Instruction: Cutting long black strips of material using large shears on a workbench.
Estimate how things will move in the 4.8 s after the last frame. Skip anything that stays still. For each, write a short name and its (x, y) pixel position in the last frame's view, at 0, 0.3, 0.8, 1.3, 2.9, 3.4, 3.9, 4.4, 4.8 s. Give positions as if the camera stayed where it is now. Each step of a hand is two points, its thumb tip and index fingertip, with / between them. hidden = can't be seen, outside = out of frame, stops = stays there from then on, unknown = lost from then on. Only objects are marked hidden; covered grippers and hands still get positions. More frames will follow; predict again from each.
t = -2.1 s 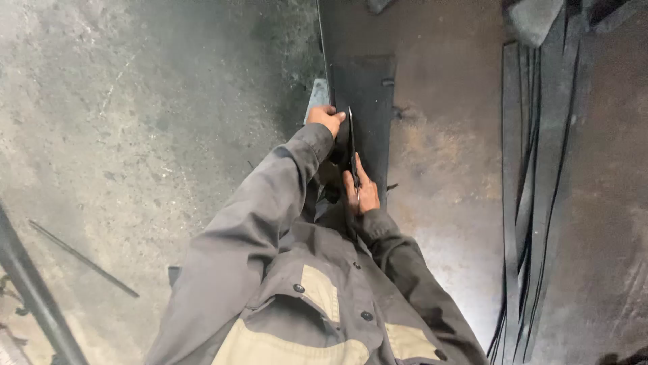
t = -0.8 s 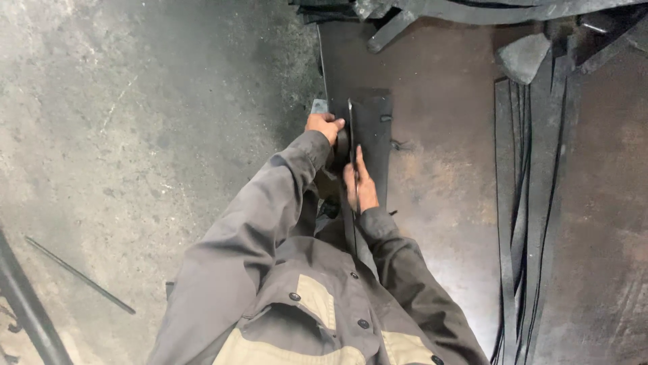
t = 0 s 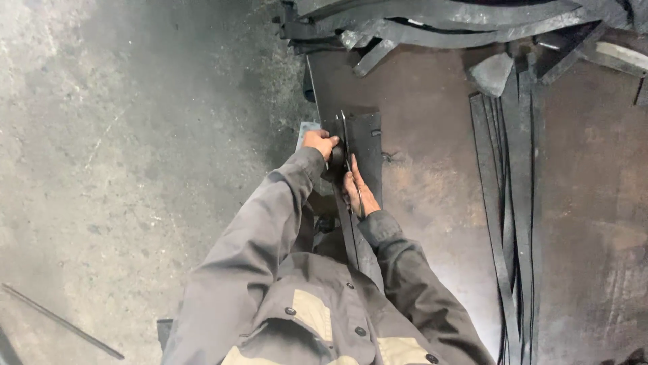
large metal shears: (348, 160) (346, 161) (361, 163) (435, 245) hidden outside outside (425, 333) (395, 340)
long narrow black strip: (337, 160) (336, 161) (333, 170) (326, 225) (406, 292) (461, 354) (515, 208) stops
left hand: (336, 138)/(328, 134) (337, 138)/(329, 135) (335, 153)/(328, 149) (333, 204)/(334, 202) (273, 192)/(284, 180) (359, 146)/(378, 130) (388, 168)/(438, 143) (343, 236)/(340, 214) (336, 244)/(336, 231)
right hand: (346, 174)/(356, 156) (342, 174)/(348, 157) (381, 177)/(364, 199) (461, 292)/(425, 220) unknown

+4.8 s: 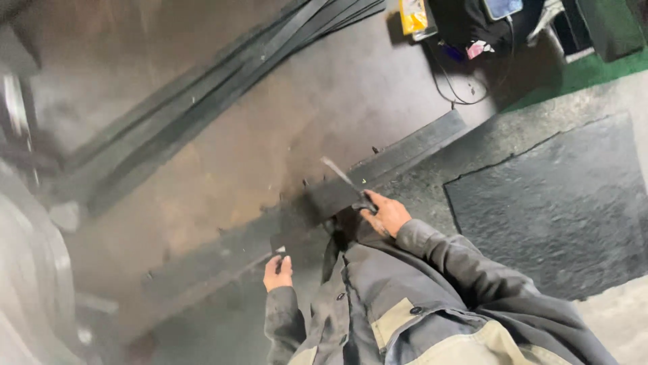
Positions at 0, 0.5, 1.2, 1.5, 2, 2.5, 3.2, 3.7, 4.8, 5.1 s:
large metal shears: (354, 190) (368, 175) (353, 162) (343, 150) (328, 175) (357, 173) (329, 185) (324, 185) stops
wide black rubber sheet: (314, 208) (314, 208) (314, 208) (314, 208) (203, 282) (213, 270) (222, 255) (222, 253) (228, 250) (229, 249)
left hand: (287, 259)/(280, 257) (295, 249)/(288, 250) (345, 229)/(341, 230) (354, 210)/(352, 209) (355, 184)/(358, 180) (321, 193)/(320, 196) stops
right hand: (361, 214)/(363, 192) (386, 192)/(383, 167) (380, 165)/(360, 149) (362, 165)/(350, 151) (341, 187)/(345, 179) (367, 180)/(366, 167) (341, 185)/(333, 180) (333, 186)/(328, 181) (332, 195)/(322, 184) (335, 193)/(324, 184)

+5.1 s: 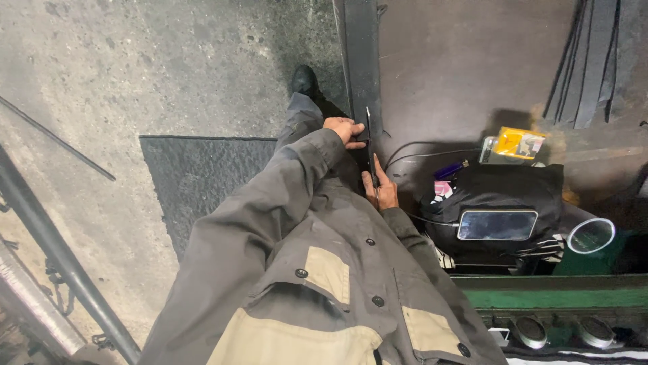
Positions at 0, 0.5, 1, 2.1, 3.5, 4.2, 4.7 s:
large metal shears: (371, 152) (377, 165) (372, 155) (376, 161) (375, 154) (375, 144) (378, 148)
left hand: (361, 125)/(357, 122) (364, 117)/(359, 114) (360, 138)/(355, 133) (362, 124)/(362, 127) (362, 120)/(356, 115) (366, 84)/(339, 83) (297, 113)/(288, 113)
right hand: (364, 173)/(375, 154) (370, 183)/(385, 161) (366, 175)/(378, 153) (370, 181)/(383, 156) (371, 190)/(382, 155) (369, 173)/(380, 148) (371, 176)/(383, 153)

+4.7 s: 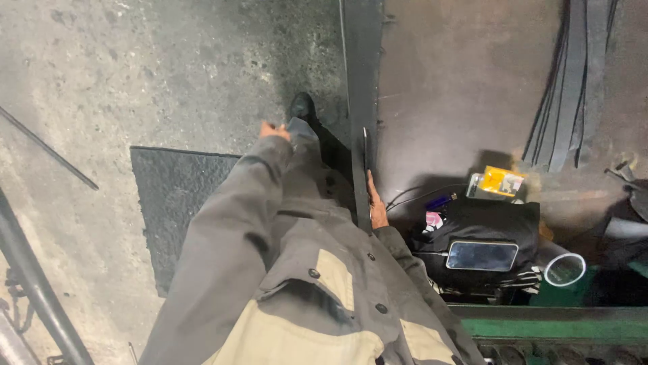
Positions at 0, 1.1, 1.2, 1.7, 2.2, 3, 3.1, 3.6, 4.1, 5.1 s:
large metal shears: (367, 165) (364, 162) (365, 162) (363, 164) (368, 165) (372, 155) (369, 154) (371, 160) (370, 145) (371, 146)
wide black rubber sheet: (362, 86) (356, 97) (359, 97) (358, 99) (364, 96) (370, 90) (367, 89) (369, 82) (365, 73) (370, 78)
left hand: (288, 127)/(279, 127) (355, 143)/(350, 140) (355, 144)/(350, 141) (355, 145)/(348, 141) (358, 139)/(353, 138) (363, 131)/(359, 128) (361, 133)/(355, 127) (362, 133)/(354, 128) (362, 134)/(358, 134) (362, 123)/(353, 114)
right hand: (359, 192)/(371, 169) (358, 192)/(369, 167) (358, 192)/(368, 167) (356, 193)/(367, 168) (361, 195)/(374, 169) (362, 182)/(376, 158) (362, 183)/(375, 160) (362, 188)/(378, 160) (363, 173)/(375, 148) (364, 177)/(376, 151)

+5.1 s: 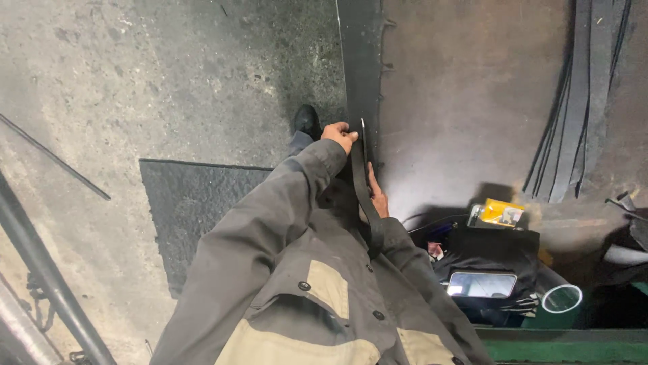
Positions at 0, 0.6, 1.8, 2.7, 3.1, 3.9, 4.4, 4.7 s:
large metal shears: (366, 157) (366, 153) (367, 162) (366, 145) (362, 146) (365, 122) stops
wide black rubber sheet: (362, 91) (363, 85) (367, 77) (366, 64) (359, 37) (354, 32) (360, 38) (357, 37)
left hand: (355, 134)/(346, 125) (357, 137)/(349, 130) (356, 130)/(350, 124) (357, 111)/(351, 106) (352, 111)/(345, 107) (353, 110)/(350, 113) (350, 89)/(347, 86) (348, 89)/(344, 85)
right hand: (359, 188)/(371, 162) (357, 185)/(375, 157) (355, 189)/(372, 161) (362, 166)/(370, 144) (358, 166)/(368, 145) (362, 147)/(372, 119) stops

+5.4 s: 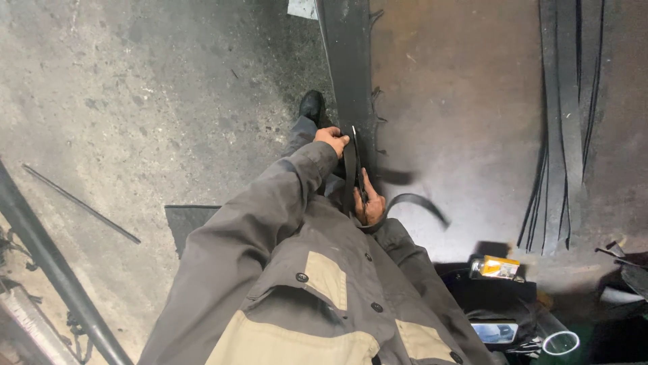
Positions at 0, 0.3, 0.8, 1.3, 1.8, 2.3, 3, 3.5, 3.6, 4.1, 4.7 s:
large metal shears: (359, 170) (364, 172) (361, 158) (361, 160) (364, 153) (363, 153) (361, 157) (361, 140) (361, 141) (358, 146) (360, 134)
wide black rubber sheet: (351, 91) (356, 90) (356, 84) (358, 85) (360, 84) (362, 85) (359, 82) (360, 76) (361, 77) (356, 74) (359, 71)
left hand: (347, 136)/(340, 130) (350, 141)/(344, 135) (352, 130)/(349, 127) (350, 126)/(346, 122) (353, 135)/(348, 131) (354, 114)/(352, 113) (350, 118)/(343, 115) (352, 123)/(349, 122) (351, 113)/(348, 112) (347, 107)/(341, 104) (351, 121)/(346, 117)
right hand: (357, 188)/(366, 167) (359, 190)/(371, 166) (355, 180)/(366, 155) (357, 179)/(365, 157) (359, 176)/(369, 150) (358, 172)/(367, 148) (358, 174)/(367, 154) (355, 159)/(364, 135) (355, 160)/(362, 137) (354, 163)/(362, 141) (355, 156)/(365, 128)

